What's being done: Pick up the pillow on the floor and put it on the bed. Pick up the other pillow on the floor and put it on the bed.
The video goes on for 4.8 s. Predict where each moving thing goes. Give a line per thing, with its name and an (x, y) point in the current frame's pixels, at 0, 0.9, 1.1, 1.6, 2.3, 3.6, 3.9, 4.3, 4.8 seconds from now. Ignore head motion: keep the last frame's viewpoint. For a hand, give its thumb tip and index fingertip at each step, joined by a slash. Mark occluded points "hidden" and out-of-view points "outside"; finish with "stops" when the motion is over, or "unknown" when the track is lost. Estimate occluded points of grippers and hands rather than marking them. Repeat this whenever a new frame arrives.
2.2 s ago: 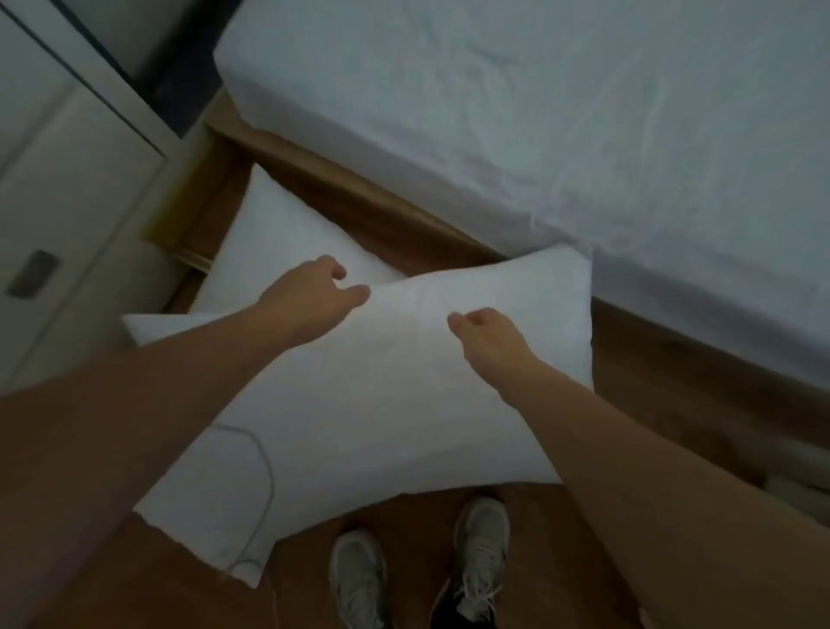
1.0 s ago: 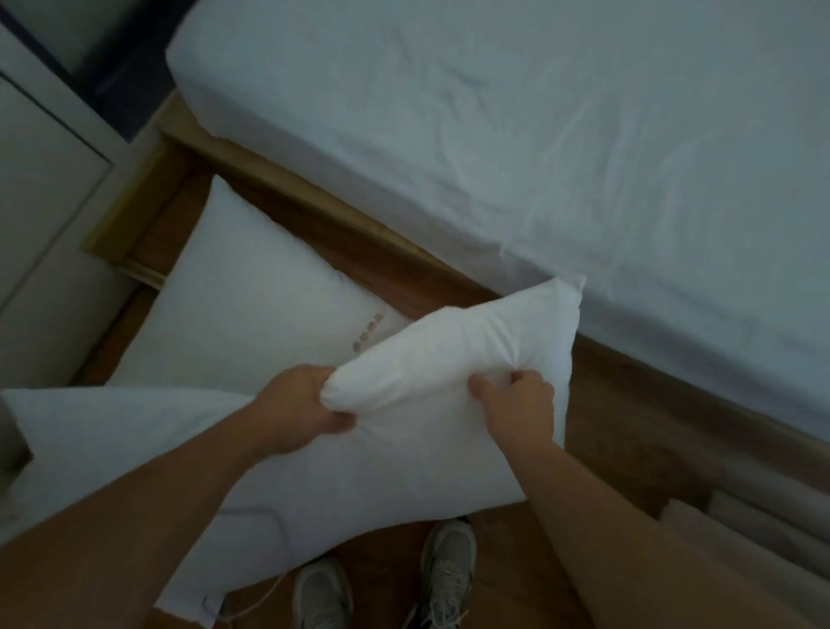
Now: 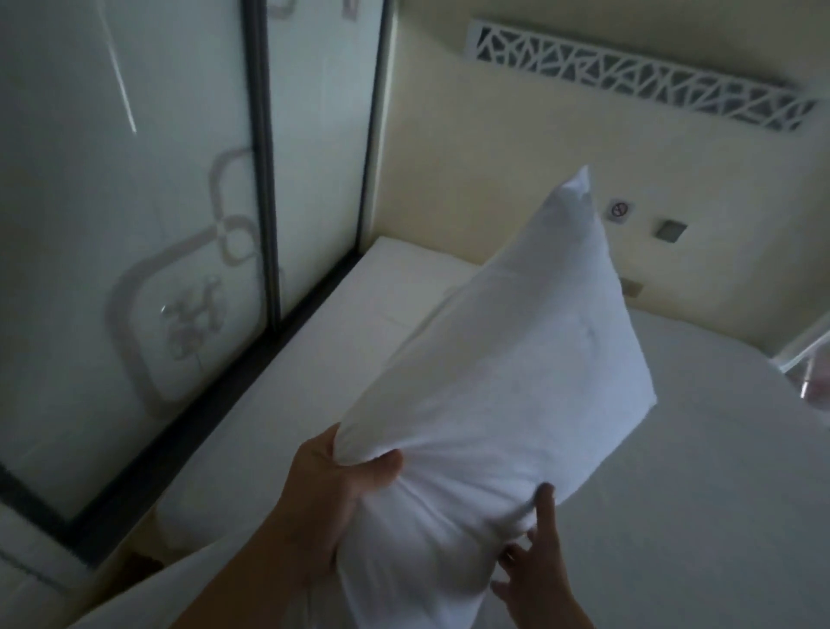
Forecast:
white pillow: (480, 415) (497, 359) (476, 369) stops
white pillow: (169, 594) (169, 594) (169, 594) (169, 594) (169, 594) (244, 457) (336, 391) (331, 407) (331, 407)
left hand: (408, 469)/(396, 433) (475, 310)/(472, 318) (454, 334)/(443, 348) (260, 446)/(253, 465) outside (249, 458)/(222, 462) (333, 389)/(306, 364) (332, 410)/(305, 382) (341, 416)/(300, 382)
right hand: (541, 485)/(503, 506) (539, 327)/(537, 327) (515, 350)/(512, 351) (381, 437)/(380, 443) outside (295, 398)/(279, 395) (364, 356)/(341, 332) (374, 377)/(352, 357) (373, 361)/(339, 342)

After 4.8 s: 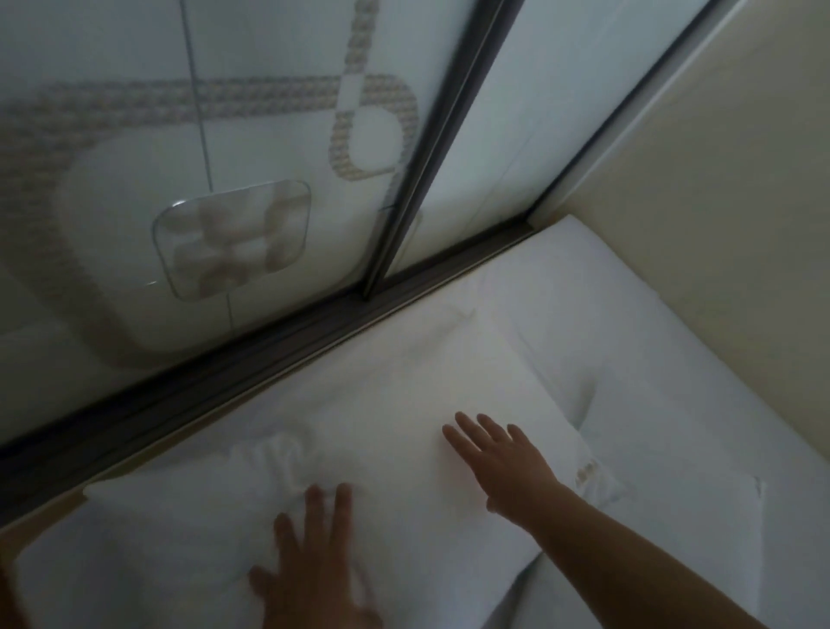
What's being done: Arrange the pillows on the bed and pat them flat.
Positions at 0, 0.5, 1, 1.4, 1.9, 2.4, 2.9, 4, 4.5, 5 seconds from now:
white pillow: (383, 486) (398, 478) (567, 351) (596, 322) (550, 317) (548, 312) (593, 286) (572, 314) stops
left hand: (378, 596)/(340, 478) (362, 526)/(357, 509) (546, 358)/(542, 352) (602, 336)/(579, 302) (566, 337)/(534, 289) (544, 322)/(531, 298) (586, 271)/(572, 264) (574, 341)/(539, 309) (583, 333)/(571, 297) (580, 334)/(550, 279)
right hand: (488, 487)/(448, 417) (473, 482)/(458, 451) (598, 297)/(587, 284) (616, 310)/(603, 271) (567, 335)/(562, 287) (572, 311)/(570, 307) (635, 267)/(631, 258) (598, 300)/(603, 284) (617, 318)/(624, 297) (583, 311)/(593, 291)

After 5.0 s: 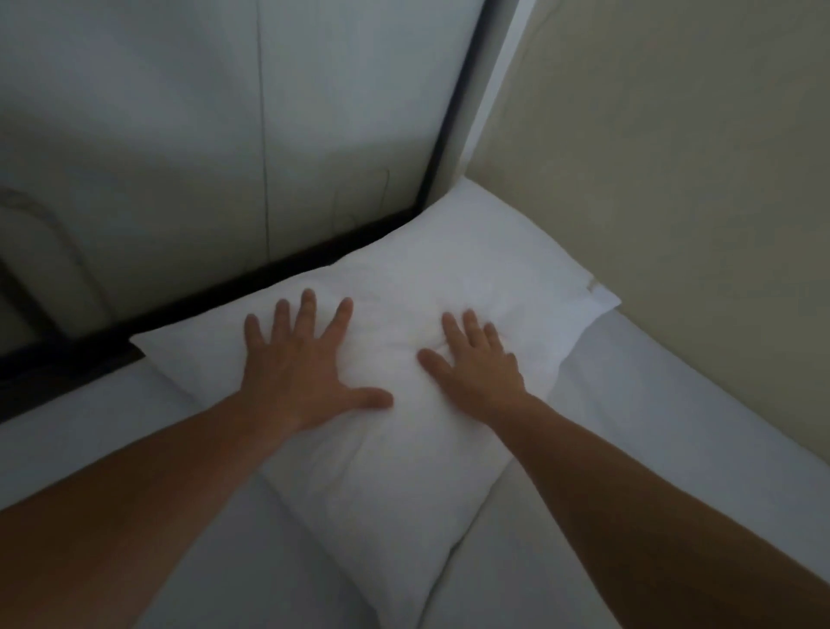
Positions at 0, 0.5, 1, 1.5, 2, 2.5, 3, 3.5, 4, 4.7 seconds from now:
white pillow: (525, 577) (525, 577) (525, 577) outside outside hidden outside outside outside hidden
left hand: (390, 399)/(341, 296) (384, 496)/(320, 382) outside outside unknown
right hand: (423, 346)/(451, 307) (451, 394)/(484, 350) outside/(626, 574) outside outside unknown

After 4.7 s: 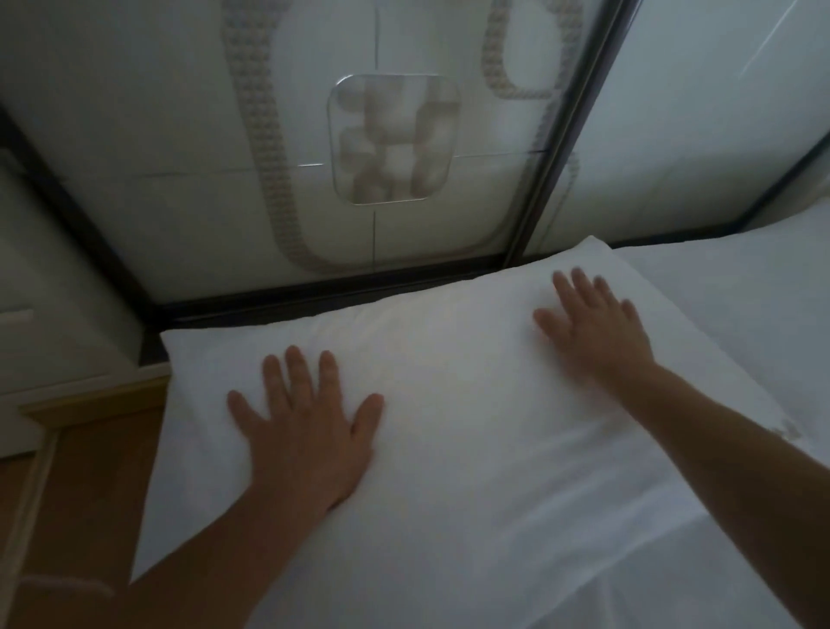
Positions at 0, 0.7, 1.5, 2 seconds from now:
left hand: (372, 392)/(323, 345) (381, 533)/(335, 447) (431, 429)/(366, 288) unknown
right hand: (543, 308)/(558, 272) (427, 480)/(442, 401) (561, 534)/(596, 393) unknown

